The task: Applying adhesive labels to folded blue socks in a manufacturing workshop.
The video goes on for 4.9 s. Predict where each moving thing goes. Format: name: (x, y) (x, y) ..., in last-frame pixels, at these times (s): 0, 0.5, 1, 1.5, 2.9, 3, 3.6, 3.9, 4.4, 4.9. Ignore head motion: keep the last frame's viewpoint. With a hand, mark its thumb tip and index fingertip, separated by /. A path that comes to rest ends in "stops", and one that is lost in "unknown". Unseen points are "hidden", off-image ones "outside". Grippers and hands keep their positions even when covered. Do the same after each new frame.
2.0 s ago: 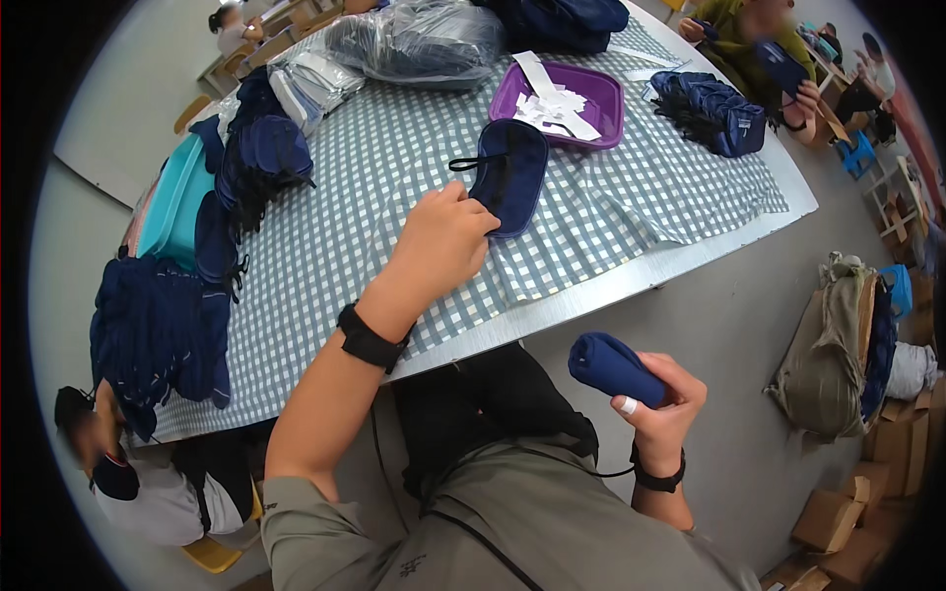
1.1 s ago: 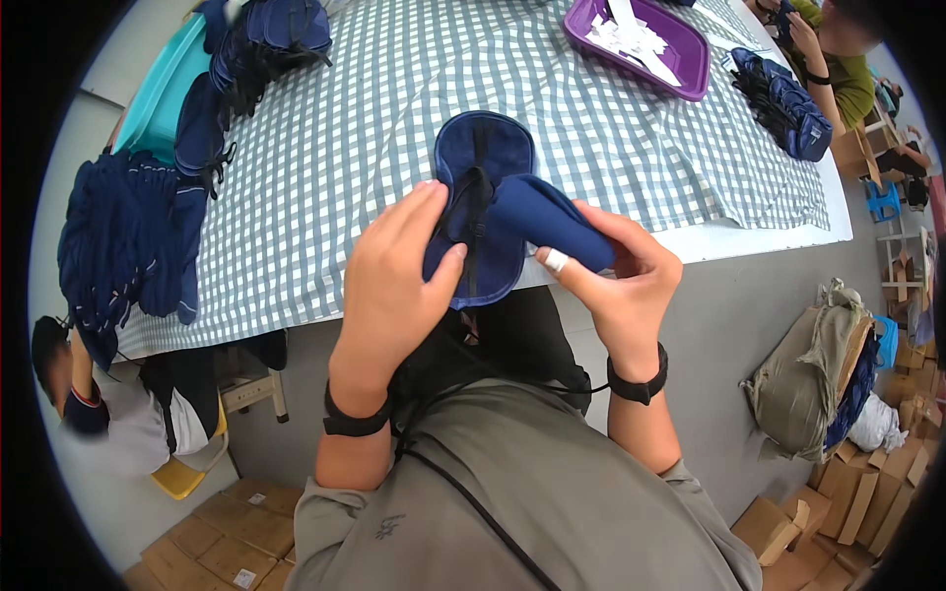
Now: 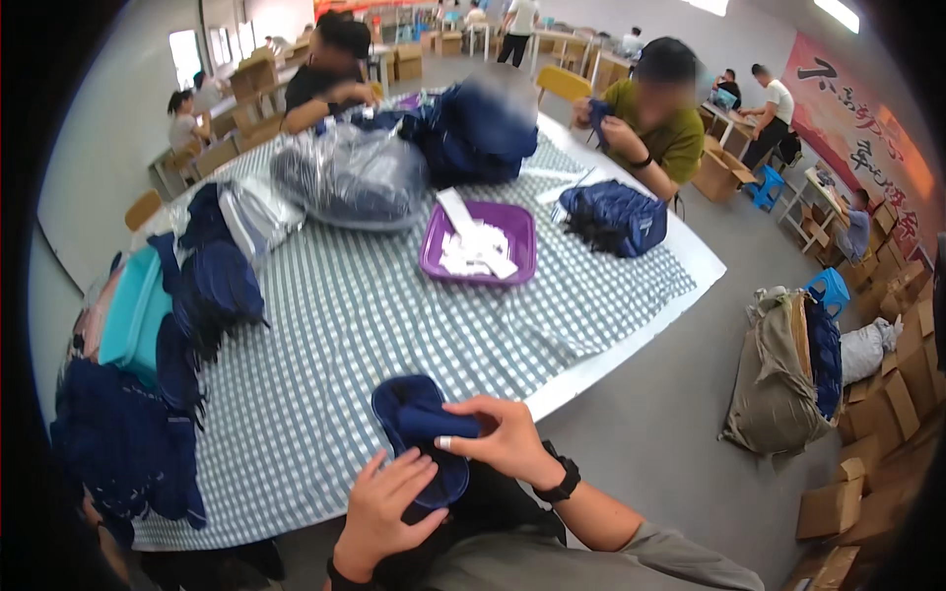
navy eye mask: (418, 440) (412, 416) (400, 416) stops
rolled blue socks: (439, 426) (426, 443) (420, 434) (415, 452) (416, 455) (416, 454) (411, 450) (411, 451) (410, 460) (410, 462)
left hand: (434, 506)/(434, 470) (427, 489)/(434, 467) (425, 486)/(426, 469) (420, 489)/(420, 478) (409, 490)/(409, 481) (409, 490)/(409, 481) (407, 490)/(405, 479) (410, 493)/(408, 482) (410, 496)/(410, 485) (412, 500)/(410, 490)
right hand: (446, 442)/(447, 412) (443, 459)/(432, 425) (440, 446)/(431, 416) (431, 458)/(411, 438) (425, 465)/(408, 446) (425, 464)/(408, 446) (430, 459)/(413, 443) (433, 458)/(415, 443) (428, 464)/(412, 452) (429, 466)/(411, 452)

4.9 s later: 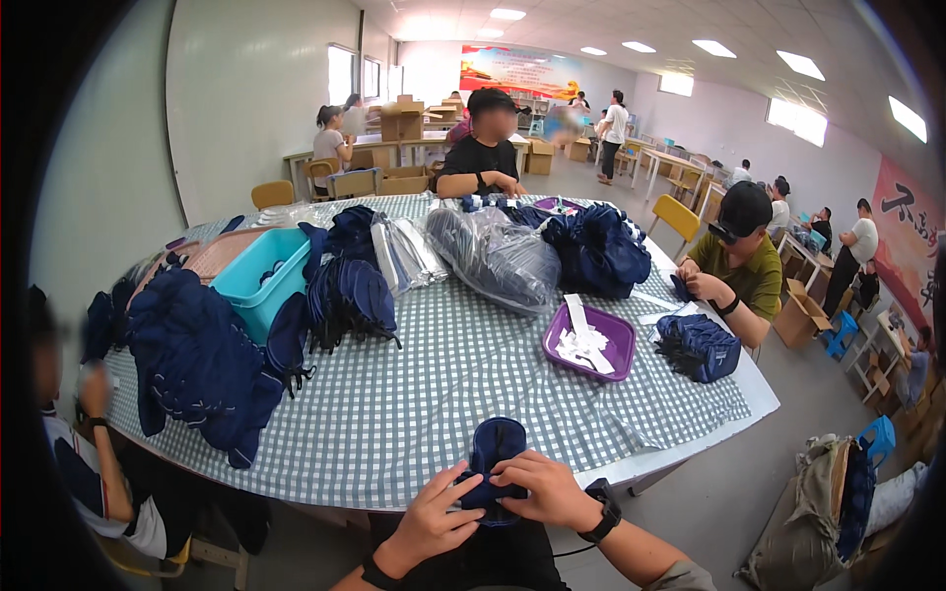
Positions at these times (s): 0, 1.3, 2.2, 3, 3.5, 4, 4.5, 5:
left hand: (477, 523)/(480, 515) (475, 524)/(479, 514) (473, 519)/(477, 511) (479, 515)/(480, 506) (481, 500)/(481, 490) (484, 486)/(482, 472) (484, 465)/(479, 456) (476, 484)/(489, 464)
right hand: (506, 500)/(499, 483) (506, 499)/(503, 481) (505, 503)/(500, 484) (506, 501)/(500, 482) (509, 500)/(500, 478) (508, 499)/(495, 473) (502, 467)/(503, 460) (500, 457)/(503, 452)

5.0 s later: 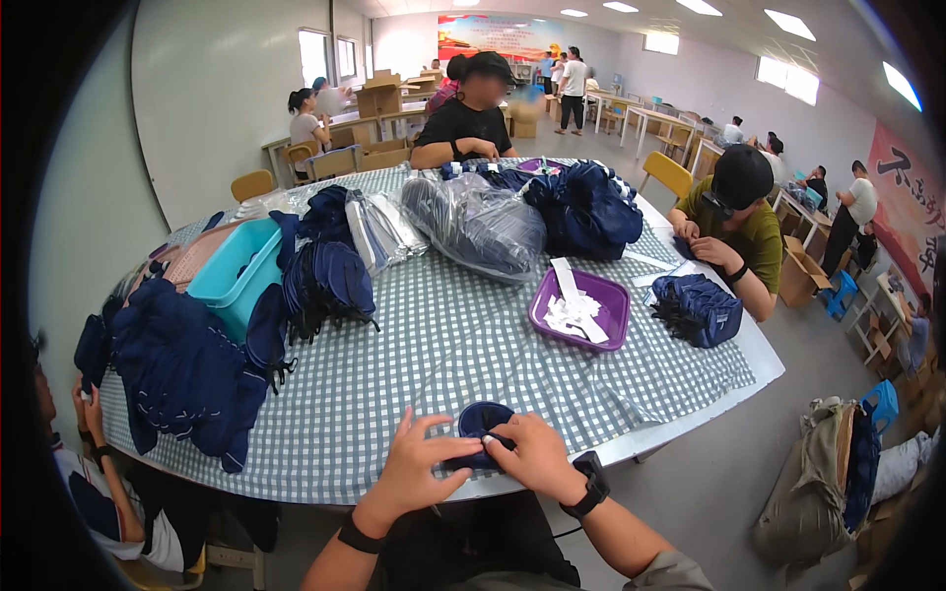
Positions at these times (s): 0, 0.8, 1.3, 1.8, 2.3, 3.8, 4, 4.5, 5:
navy eye mask: (482, 428) (487, 433) (465, 454) (462, 463) (439, 454) (448, 495) (447, 499) (448, 509) (461, 507)
rolled blue socks: hidden hidden hidden (465, 485) (429, 483) hidden hidden hidden hidden
left hand: (465, 471)/(477, 449) (430, 452)/(424, 433) (457, 478)/(470, 475) (454, 477)/(477, 488) (439, 481)/(448, 470) (438, 513)/(438, 490) (440, 516)/(440, 494) (447, 511)/(440, 483) (453, 514)/(453, 487)
right hand: (489, 440)/(492, 434) (499, 451)/(499, 425) (482, 472)/(478, 445) (483, 491)/(468, 471) (477, 506)/(456, 485) (462, 527)/(466, 496) (463, 524)/(461, 497) (463, 513)/(454, 489) (476, 506)/(471, 489)

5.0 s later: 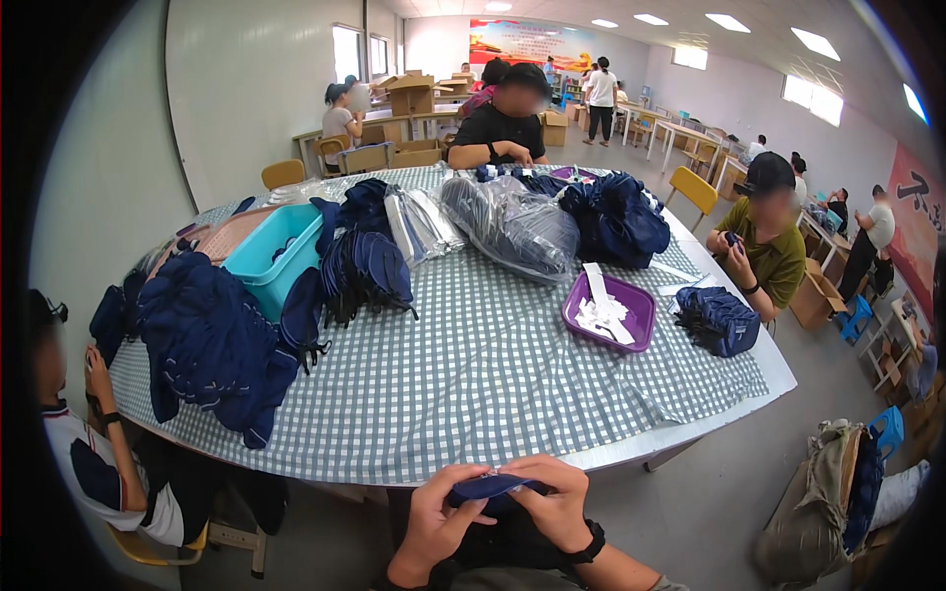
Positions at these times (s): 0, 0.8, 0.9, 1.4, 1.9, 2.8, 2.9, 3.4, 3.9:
navy eye mask: (491, 489) (488, 501) (484, 504) (494, 507) (480, 510) (465, 504) (463, 505) (472, 495) (470, 488)
left hand: (484, 496)/(485, 469) (479, 505)/(478, 475) (483, 509)/(477, 475) (487, 510)/(489, 491) (457, 498)/(472, 497) (443, 490)/(452, 491) (443, 490)/(452, 491) (465, 492)/(460, 475) (459, 491)/(455, 472)
right hand: (505, 489)/(503, 472) (502, 508)/(499, 487) (501, 511)/(498, 491) (511, 504)/(510, 489) (497, 520)/(491, 496) (483, 521)/(471, 494) (483, 522)/(471, 495) (490, 514)/(483, 482) (481, 501)/(479, 471)

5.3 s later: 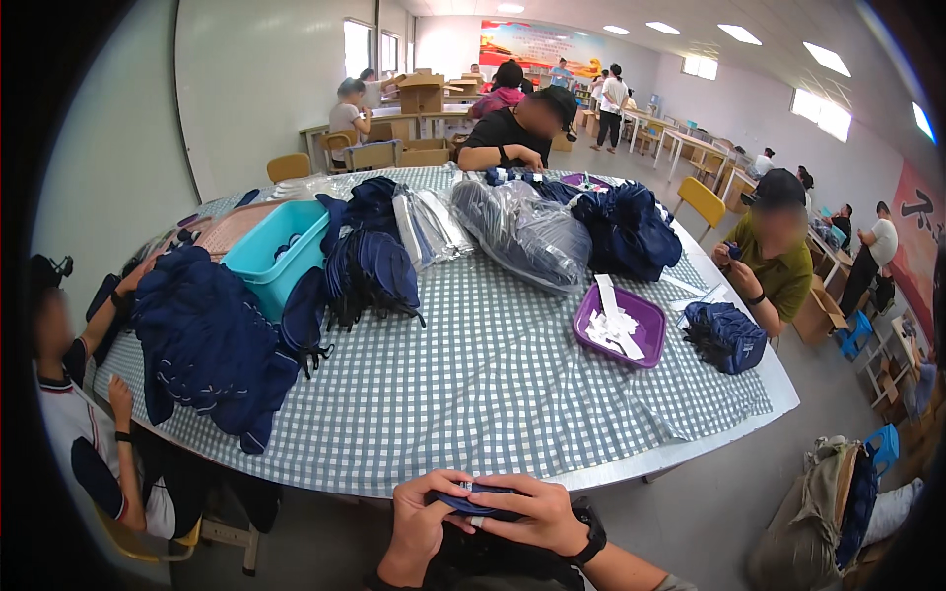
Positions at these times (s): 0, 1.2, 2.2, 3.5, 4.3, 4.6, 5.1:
navy eye mask: (476, 501) (467, 511) (472, 528) (486, 527) (398, 479) (368, 454) (390, 452)
left hand: (459, 494)/(463, 492) (455, 503)/(455, 494) (467, 524)/(458, 514) (490, 538)/(479, 504) (392, 500)/(392, 449) (352, 465)/(349, 425) (388, 466)/(374, 433)
right hand: (482, 520)/(475, 495) (473, 509)/(466, 490) (481, 542)/(475, 509) (491, 534)/(492, 501) (577, 466)/(556, 466) (671, 409)/(666, 412) (710, 314)/(711, 310)

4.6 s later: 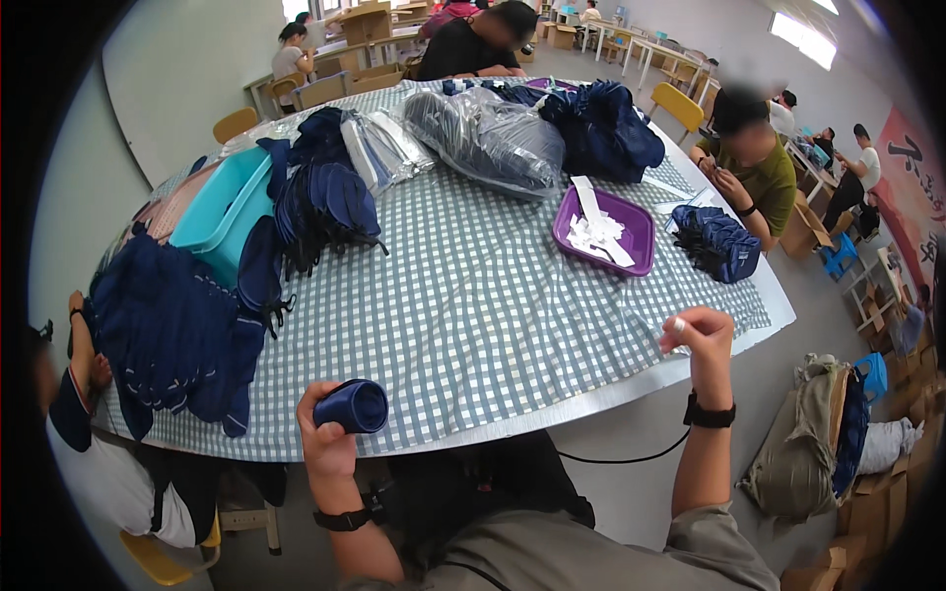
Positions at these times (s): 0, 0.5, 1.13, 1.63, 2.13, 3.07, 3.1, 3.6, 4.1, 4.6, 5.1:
navy eye mask: (350, 408) (374, 400) (386, 399) (387, 399) (385, 401) (384, 399) (384, 399) (383, 399) (387, 399) stops
white adhesive label strip: hidden hidden hidden hidden hidden hidden hidden (688, 190) (680, 194) stops
left hand: (334, 426)/(325, 379) (374, 416)/(354, 382) (395, 417)/(373, 388) (398, 416)/(377, 389) (395, 417)/(374, 391) (392, 413)/(369, 390) unknown
right hand: (673, 321)/(669, 325) (703, 217)/(703, 213) (676, 241)/(680, 231) (679, 219)/(685, 217) (663, 227)/(668, 224) (662, 218)/(666, 212) (662, 219)/(667, 212) (672, 211)/(676, 196) (681, 197)/(681, 183) (694, 188)/(690, 180) (707, 181)/(706, 178)

